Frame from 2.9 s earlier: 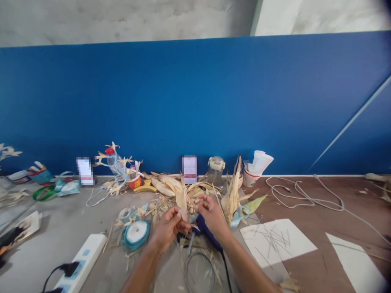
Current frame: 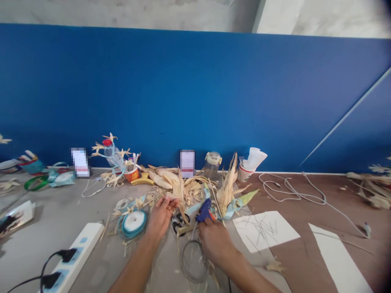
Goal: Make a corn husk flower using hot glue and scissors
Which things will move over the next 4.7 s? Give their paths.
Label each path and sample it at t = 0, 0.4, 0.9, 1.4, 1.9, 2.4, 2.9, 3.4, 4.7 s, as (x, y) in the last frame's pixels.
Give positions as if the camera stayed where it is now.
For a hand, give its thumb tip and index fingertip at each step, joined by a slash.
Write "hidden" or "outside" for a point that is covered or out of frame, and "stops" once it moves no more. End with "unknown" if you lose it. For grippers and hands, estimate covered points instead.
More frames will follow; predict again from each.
black-handled scissors: (178, 223) (178, 223) (178, 223) (178, 223) (177, 222) (179, 223) (181, 223) (179, 225) (192, 215)
dark blue hot glue gun: (205, 214) (215, 213) stops
right hand: (202, 232)/(199, 231) (183, 224)/(179, 222) (190, 217)/(191, 214) (188, 221)/(186, 218) (180, 224)/(176, 220) unknown

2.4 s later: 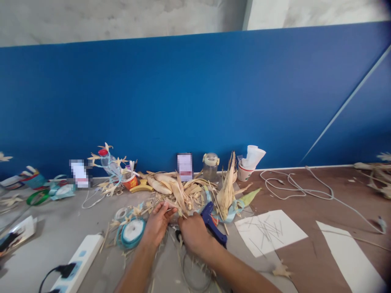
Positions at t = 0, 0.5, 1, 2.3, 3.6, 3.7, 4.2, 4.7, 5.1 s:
black-handled scissors: (178, 230) (180, 229) (179, 232) (190, 221) (186, 223) stops

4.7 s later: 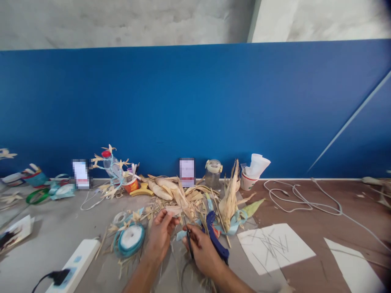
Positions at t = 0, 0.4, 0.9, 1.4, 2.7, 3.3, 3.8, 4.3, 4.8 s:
small pale corn husk piece: (173, 211) (173, 211) (175, 213) (174, 213) (185, 224) (172, 213) stops
black-handled scissors: (188, 234) (187, 234) (189, 235) (192, 233) (203, 221) (187, 240) stops
left hand: (174, 212)/(171, 214) (174, 212)/(171, 214) (176, 212)/(174, 215) (175, 212)/(172, 215) (191, 226)/(188, 229) (178, 214)/(175, 218) stops
right hand: (183, 239)/(179, 230) (185, 241)/(179, 231) (184, 240)/(179, 230) (184, 236)/(185, 227) (198, 219)/(200, 209) (185, 246)/(183, 233) (185, 245)/(182, 233) stops

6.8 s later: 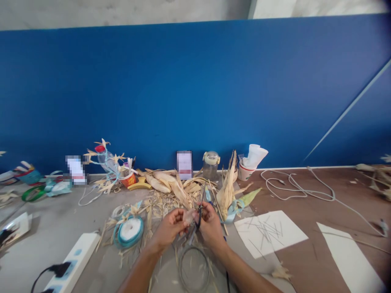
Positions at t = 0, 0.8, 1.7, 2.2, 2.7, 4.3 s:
small pale corn husk piece: (189, 216) (186, 214) (179, 210) (176, 209) (174, 209) hidden
black-handled scissors: (200, 211) (201, 211) (193, 224) (184, 228) stops
left hand: (192, 220)/(189, 218) (185, 211)/(181, 217) (177, 206)/(177, 213) unknown
right hand: (192, 214)/(198, 204) (191, 216)/(196, 205) (185, 227)/(186, 215) (182, 237)/(180, 225) (181, 238)/(179, 227) (183, 235)/(181, 226)

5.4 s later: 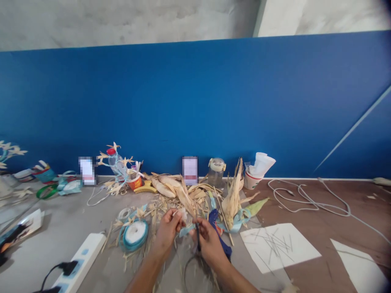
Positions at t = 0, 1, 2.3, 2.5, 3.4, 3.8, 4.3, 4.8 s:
small pale corn husk piece: (182, 214) (193, 226) (196, 219) (195, 218) (182, 212) (175, 205) (174, 204) (177, 206)
black-handled scissors: (197, 230) (205, 219) (208, 218) (208, 217) (199, 230) (191, 239) stops
left hand: (181, 210)/(180, 219) (194, 220)/(189, 226) (197, 224)/(190, 229) (196, 223)/(190, 228) (184, 212)/(181, 217) (176, 208)/(171, 209) (175, 208)/(171, 207) (179, 210)/(175, 210)
right hand: (190, 229)/(191, 222) (195, 220)/(201, 214) (201, 218)/(206, 211) (199, 218)/(204, 211) (190, 235)/(193, 222) (186, 253)/(186, 244) (187, 252)/(185, 247) (184, 249)/(185, 244)

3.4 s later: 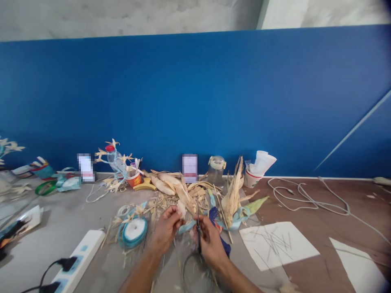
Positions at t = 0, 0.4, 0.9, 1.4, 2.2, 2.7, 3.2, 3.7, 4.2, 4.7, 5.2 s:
small pale corn husk piece: (181, 209) (174, 202) (173, 202) (177, 203) (179, 205) (179, 206) (181, 208) (183, 211) (181, 213) (193, 218) (197, 220)
black-handled scissors: (199, 228) (190, 236) (189, 238) (190, 238) (189, 237) (188, 237) (189, 236) (191, 233) (195, 230) (205, 218) (208, 214)
left hand: (184, 210)/(180, 215) (176, 206)/(171, 206) (175, 206)/(170, 205) (178, 207)/(175, 208) (182, 209)/(177, 211) (181, 209)/(177, 211) (183, 211)/(178, 214) (186, 215)/(181, 218) (186, 215)/(180, 218) (194, 222)/(189, 222) (198, 227)/(193, 227)
right hand: (189, 232)/(193, 219) (185, 250)/(185, 241) (186, 250)/(184, 244) (183, 247)/(184, 242) (181, 243)/(184, 240) (180, 246)/(183, 240) (181, 244)/(185, 239) (183, 243)/(187, 237) (186, 235)/(190, 232) (196, 221)/(200, 208) (199, 216)/(203, 206)

